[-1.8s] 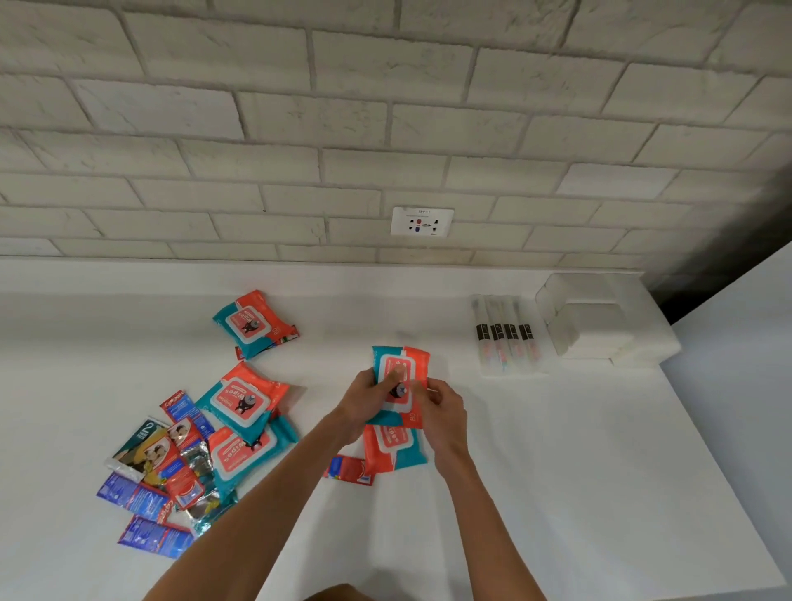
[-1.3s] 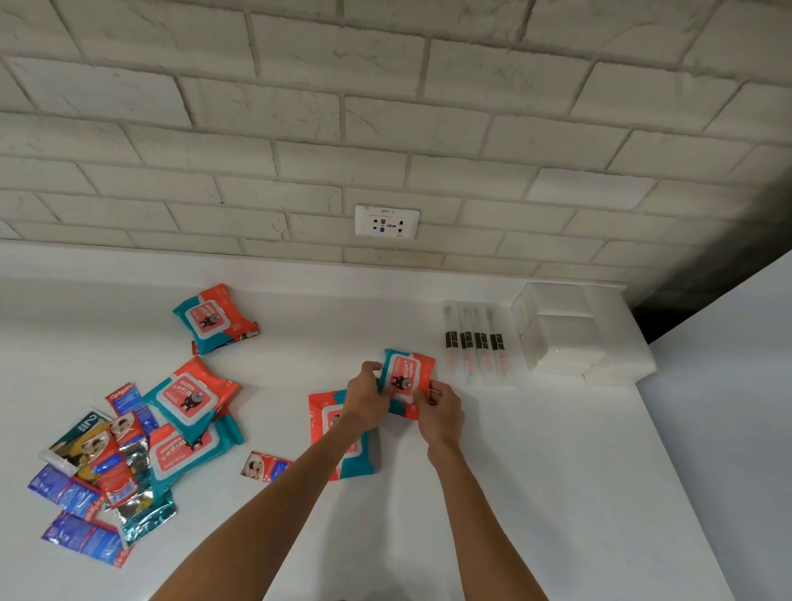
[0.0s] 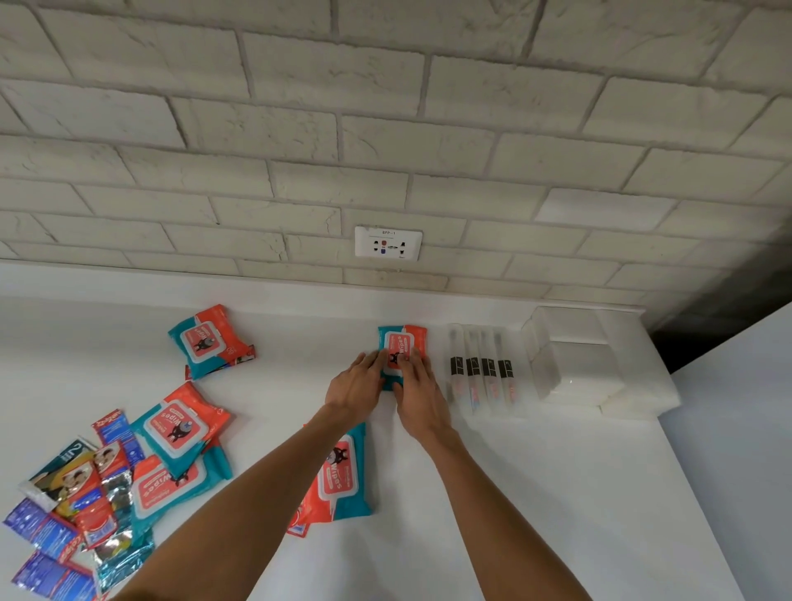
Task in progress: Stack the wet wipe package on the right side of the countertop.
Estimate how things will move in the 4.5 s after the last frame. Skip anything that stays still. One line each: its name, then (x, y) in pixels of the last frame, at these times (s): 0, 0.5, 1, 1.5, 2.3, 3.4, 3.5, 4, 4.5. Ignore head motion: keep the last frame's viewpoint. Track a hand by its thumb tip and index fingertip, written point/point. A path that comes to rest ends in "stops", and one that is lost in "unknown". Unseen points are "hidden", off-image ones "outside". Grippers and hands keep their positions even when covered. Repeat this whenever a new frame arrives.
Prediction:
orange and teal wet wipe pack: (337, 472) (337, 472) (337, 472) (334, 469) (353, 469) (386, 473) (394, 460) (405, 397) (405, 341)
left hand: (388, 381)/(385, 350) (396, 376)/(391, 347) (381, 370)/(377, 349) (316, 441)/(309, 421) (351, 478)/(341, 455) (372, 421)/(363, 425) (376, 421)/(371, 427) (394, 399)/(387, 397) (396, 354)/(389, 349)
right hand: (394, 384)/(403, 350) (397, 377)/(408, 344) (386, 387)/(401, 355) (359, 453)/(378, 431) (352, 476)/(374, 459) (389, 470)/(395, 464) (398, 459)/(401, 451) (411, 390)/(429, 390) (410, 345)/(419, 346)

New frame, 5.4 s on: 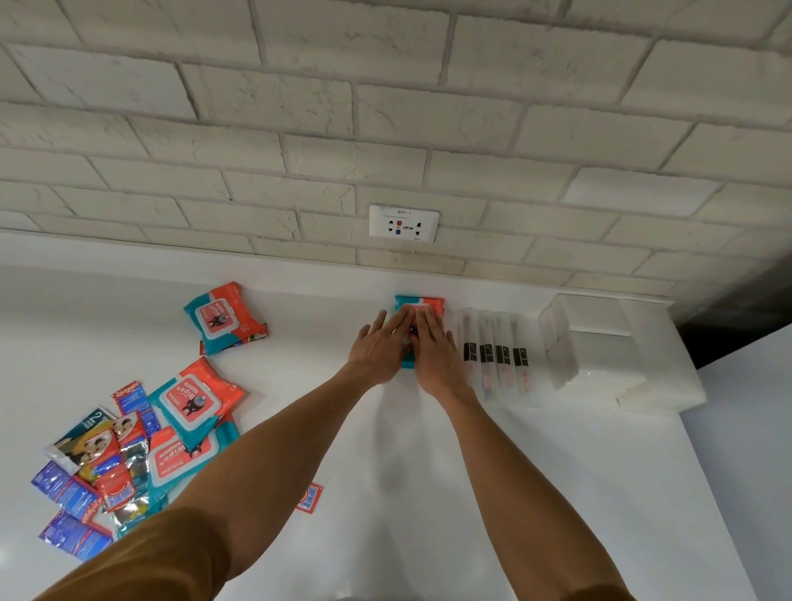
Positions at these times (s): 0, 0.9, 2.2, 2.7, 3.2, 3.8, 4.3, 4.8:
orange and teal wet wipe pack: (194, 401) (194, 401) (198, 395) (174, 395) (240, 433) (364, 418) (419, 361) (420, 320)
left hand: (408, 352)/(409, 309) (288, 373)/(291, 355) (175, 424)/(164, 382) (139, 381)/(176, 399) (218, 397)/(230, 395) (347, 380)/(354, 392) (398, 354)/(396, 352) (410, 322)/(404, 319)
right hand: (409, 355)/(421, 309) (341, 384)/(346, 373) (198, 380)/(225, 375) (162, 395)/(178, 397) (245, 406)/(252, 413) (376, 401)/(382, 403) (430, 345)/(435, 350) (432, 315)/(432, 319)

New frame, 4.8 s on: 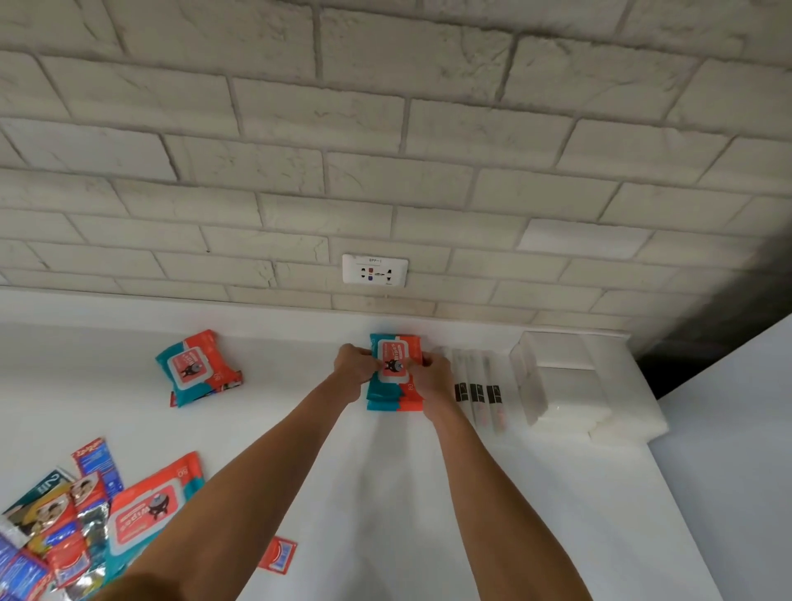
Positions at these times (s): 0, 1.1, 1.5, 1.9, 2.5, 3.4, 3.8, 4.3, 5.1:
orange and teal wet wipe pack: (193, 368) (193, 368) (193, 368) (193, 368) (193, 368) (172, 371) (184, 429) (212, 455) (371, 408)
left hand: (384, 364)/(378, 361) (378, 380)/(378, 342) (368, 369)/(359, 339) (250, 392)/(254, 383) (167, 409)/(166, 419) (146, 388)/(159, 380) (120, 460)/(125, 470) (172, 460)/(175, 432) (369, 389)/(347, 372)
right hand: (406, 357)/(406, 360) (389, 394)/(388, 352) (377, 378)/(396, 340) (301, 420)/(311, 402) (223, 490)/(261, 449) (223, 461)/(227, 457) (189, 436)/(181, 447) (193, 478)/(203, 475) (379, 421)/(383, 413)

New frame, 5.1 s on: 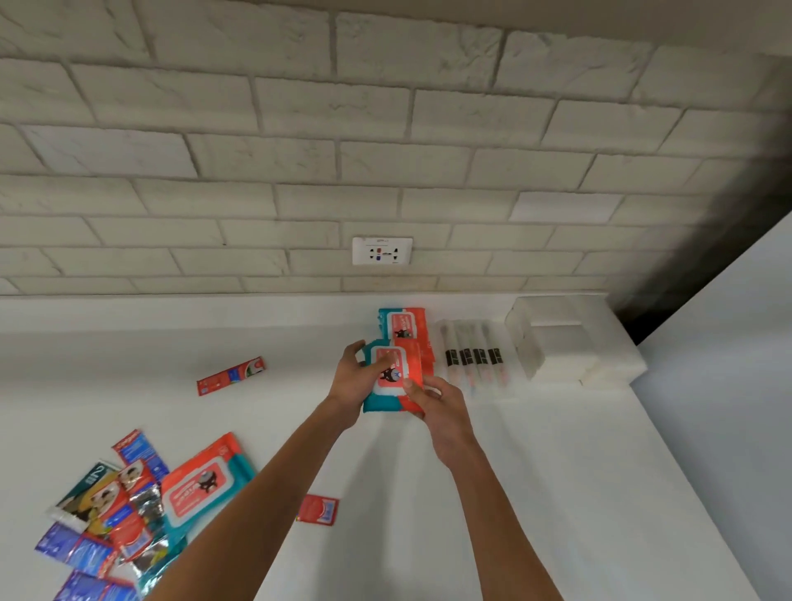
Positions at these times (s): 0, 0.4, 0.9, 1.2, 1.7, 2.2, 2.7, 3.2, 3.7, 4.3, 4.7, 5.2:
orange and teal wet wipe pack: (392, 374) (407, 326) (404, 316) stops
orange and teal wet wipe pack: (202, 486) (202, 486) (202, 486) (202, 486) (202, 486) (202, 486) (202, 486) (202, 486) (201, 486) (208, 488) (215, 498) (302, 493)
left hand: (392, 355)/(368, 344) (401, 328)/(397, 338) (397, 320)/(385, 318) (401, 323)/(388, 311) (396, 331)/(391, 314) (400, 333)/(395, 319) (354, 359)/(345, 338) (221, 459)/(223, 435) (210, 496)/(195, 450) (211, 492)/(210, 458) (227, 495)/(236, 471) (310, 452)/(308, 448)
right hand: (405, 380)/(407, 374) (417, 333)/(421, 335) (420, 317)/(427, 315) (406, 337)/(414, 316) (411, 330)/(420, 310) (411, 329)/(416, 308) (376, 354)/(388, 332) (270, 450)/(280, 431) (217, 524)/(239, 483) (224, 521)/(237, 489) (221, 484)/(258, 445) (324, 464)/(346, 475)

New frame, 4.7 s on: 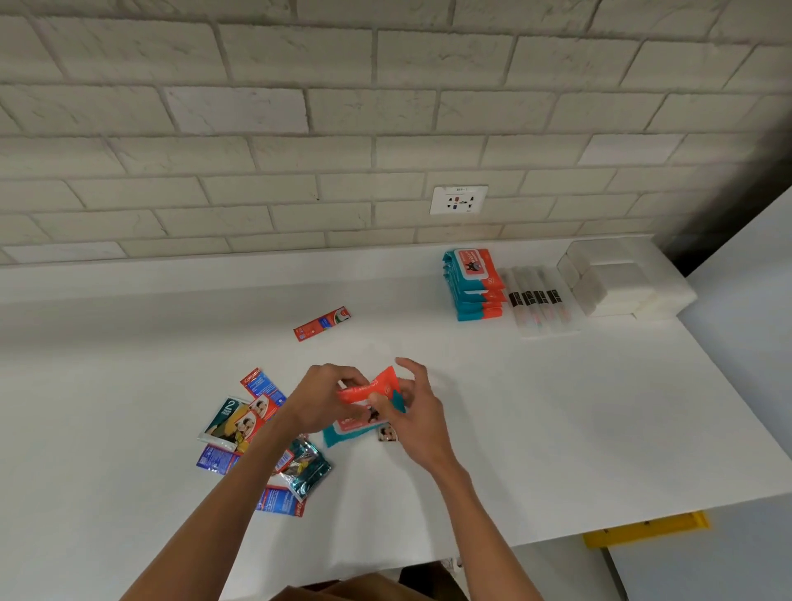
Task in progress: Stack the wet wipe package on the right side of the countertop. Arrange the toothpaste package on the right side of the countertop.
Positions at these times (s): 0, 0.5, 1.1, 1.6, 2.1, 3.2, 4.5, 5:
orange and teal wet wipe pack: (364, 408) (441, 397) (511, 323) (508, 284) (483, 254) (479, 261) stops
red and blue toothpaste sachet: (389, 432) (389, 432) (389, 432) (389, 432) (389, 432) (389, 432) (389, 432) (404, 430)
left hand: (368, 408)/(370, 389) (441, 366)/(436, 364) (515, 332)/(488, 322) (518, 300)/(486, 283) (485, 269)/(464, 258) (487, 271)/(463, 254) (416, 350)/(410, 337) (397, 438)/(399, 429)
right hand: (372, 394)/(393, 364) (455, 374)/(470, 385) (527, 324)/(535, 337) (518, 282)/(529, 269) (494, 257)/(503, 245) (495, 258)/(492, 250) (455, 336)/(454, 318) (414, 434)/(412, 413)

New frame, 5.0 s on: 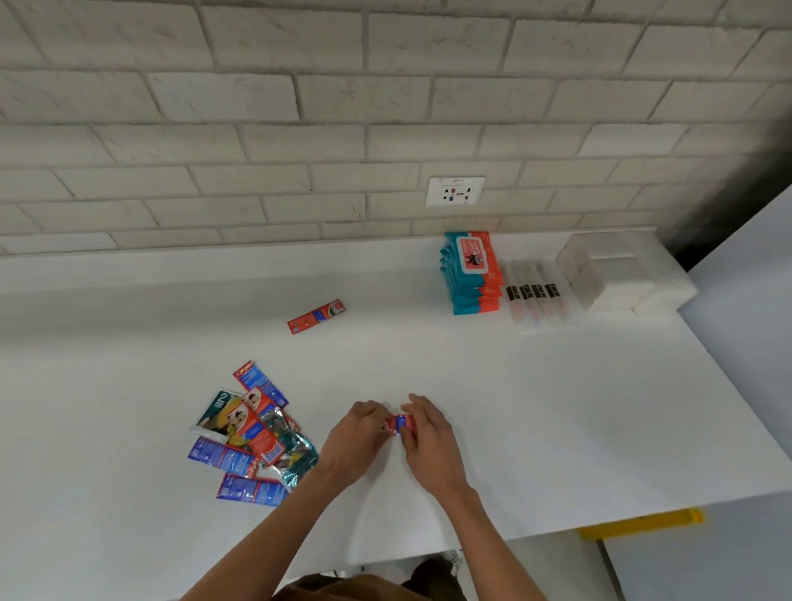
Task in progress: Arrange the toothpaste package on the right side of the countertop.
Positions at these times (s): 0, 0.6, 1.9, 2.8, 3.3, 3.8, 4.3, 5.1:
red and blue toothpaste sachet: (398, 424) (386, 456) (376, 435) (381, 317) (391, 287) stops
red and blue toothpaste sachet: (316, 316) (316, 316) (316, 316) (316, 316) (316, 316) (316, 316) (319, 313) (329, 339)
left hand: (389, 432)/(392, 423) (361, 458)/(378, 438) (374, 461)/(366, 423) (355, 378)/(349, 344) (353, 376)/(348, 344) (355, 376)/(350, 344) (321, 339)/(318, 316) (289, 385)/(299, 358)
right hand: (407, 428)/(405, 407) (395, 471)/(398, 449) (380, 491)/(386, 455) (373, 359)/(392, 332) (380, 322)/(401, 299) (382, 318)/(404, 294) (376, 339)/(401, 314) (365, 377)/(386, 350)

